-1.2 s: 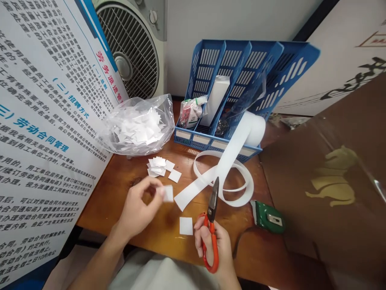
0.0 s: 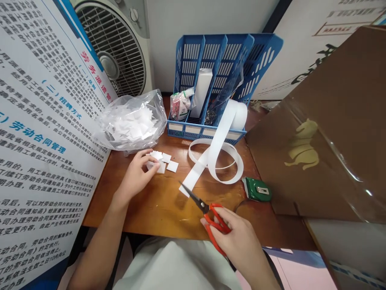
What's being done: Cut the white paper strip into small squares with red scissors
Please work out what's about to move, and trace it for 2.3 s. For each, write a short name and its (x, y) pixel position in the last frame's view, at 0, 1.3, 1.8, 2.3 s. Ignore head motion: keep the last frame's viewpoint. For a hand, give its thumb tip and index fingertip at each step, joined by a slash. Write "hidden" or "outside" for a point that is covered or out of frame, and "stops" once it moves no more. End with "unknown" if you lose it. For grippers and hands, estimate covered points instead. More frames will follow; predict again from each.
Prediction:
red-handled scissors: (206, 210) (162, 200) stops
long white paper strip: (214, 151) hidden hidden (261, 139)
left hand: (158, 167)/(158, 169) (194, 210)/(196, 213) (194, 211)/(195, 214) (193, 207)/(194, 211)

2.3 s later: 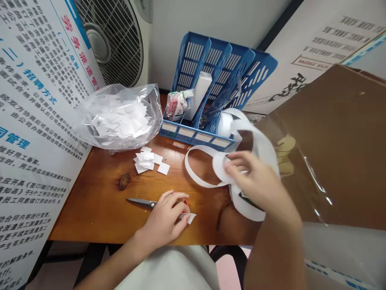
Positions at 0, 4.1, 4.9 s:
long white paper strip: (256, 149) (221, 146) (204, 110)
small white paper square: (192, 218) (152, 223) (168, 234)
left hand: (186, 212)/(187, 217) (155, 214)/(150, 220) (170, 222)/(165, 228)

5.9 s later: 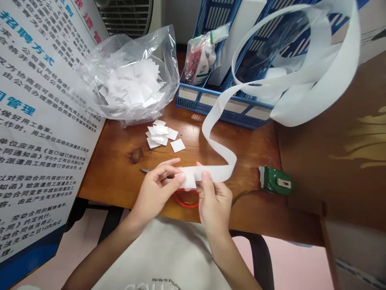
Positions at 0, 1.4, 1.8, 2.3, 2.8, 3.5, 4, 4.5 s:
red-handled scissors: (180, 196) (180, 196) (171, 182) (197, 197) (193, 201) (186, 210) stops
long white paper strip: (232, 91) (225, 97) (224, 97) (227, 90) (217, 102) (211, 106) stops
small white paper square: (189, 181) (179, 181) (161, 168) (153, 169) (163, 181) stops
left hand: (185, 176)/(181, 179) (184, 176)/(185, 175) (163, 164)/(166, 163) (154, 164)/(158, 165) (163, 178)/(165, 179) (161, 181)/(163, 182) (162, 180)/(165, 181) (163, 180)/(167, 180)
right hand: (202, 171)/(193, 165) (183, 176)/(183, 176) (191, 194)/(181, 185) (198, 210)/(197, 204) unknown

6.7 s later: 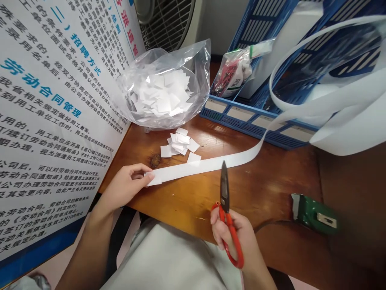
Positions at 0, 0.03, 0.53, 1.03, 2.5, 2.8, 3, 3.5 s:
red-handled scissors: (225, 211) (222, 209) (247, 198) (245, 199) hidden hidden (205, 226) (204, 225)
long white paper strip: (274, 123) (277, 124) (295, 159) (298, 160) (283, 147) (285, 146) (279, 148) (279, 147)
small white paper square: (155, 179) (159, 181) (191, 193) (197, 194) (178, 192) (180, 197) stops
left hand: (159, 174)/(156, 179) (162, 176)/(160, 180) (191, 191)/(189, 194) (198, 193)/(195, 185) (178, 187)/(178, 186) (180, 193)/(180, 192) stops
right hand: (210, 216)/(210, 223) (207, 212)/(210, 221) (207, 191)/(220, 203) (203, 192)/(218, 202) unknown

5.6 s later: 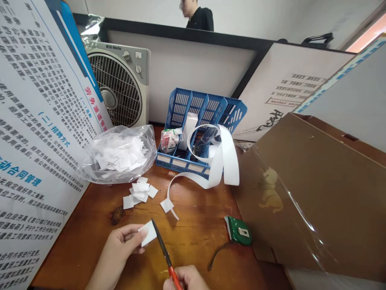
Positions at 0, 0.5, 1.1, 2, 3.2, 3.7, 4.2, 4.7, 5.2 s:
red-handled scissors: hidden hidden (199, 239) (190, 205) (213, 236) (210, 239) (205, 238) (203, 241) (189, 255)
long white paper strip: (216, 168) (216, 168) (216, 168) (214, 176) (220, 179) (219, 178) (218, 180) (216, 180) (211, 186)
small white paper square: (148, 234) (131, 196) (126, 203) (173, 233) (176, 242) (174, 239) (170, 240) (161, 232) (153, 239)
left hand: (150, 230)/(151, 228) (131, 195)/(132, 198) (133, 194)/(137, 190) (174, 250)/(180, 251) (172, 241)/(172, 243) (172, 236)/(173, 239) (173, 235)/(173, 235) (160, 227)/(163, 227) (151, 234)/(152, 236)

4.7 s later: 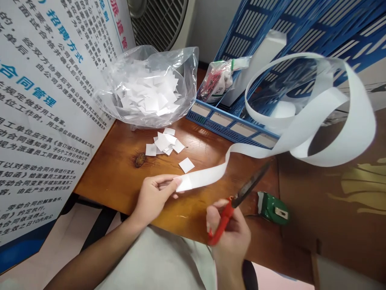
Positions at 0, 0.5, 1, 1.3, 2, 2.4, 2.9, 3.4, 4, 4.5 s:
red-handled scissors: (233, 205) (212, 211) (192, 217) (192, 219) stops
long white paper strip: (283, 143) (271, 149) (268, 149) (267, 150) stops
small white paper square: (183, 184) (175, 188) (177, 190) stops
left hand: (184, 179)/(185, 180) (173, 183)/(174, 185) (173, 186)/(176, 188) stops

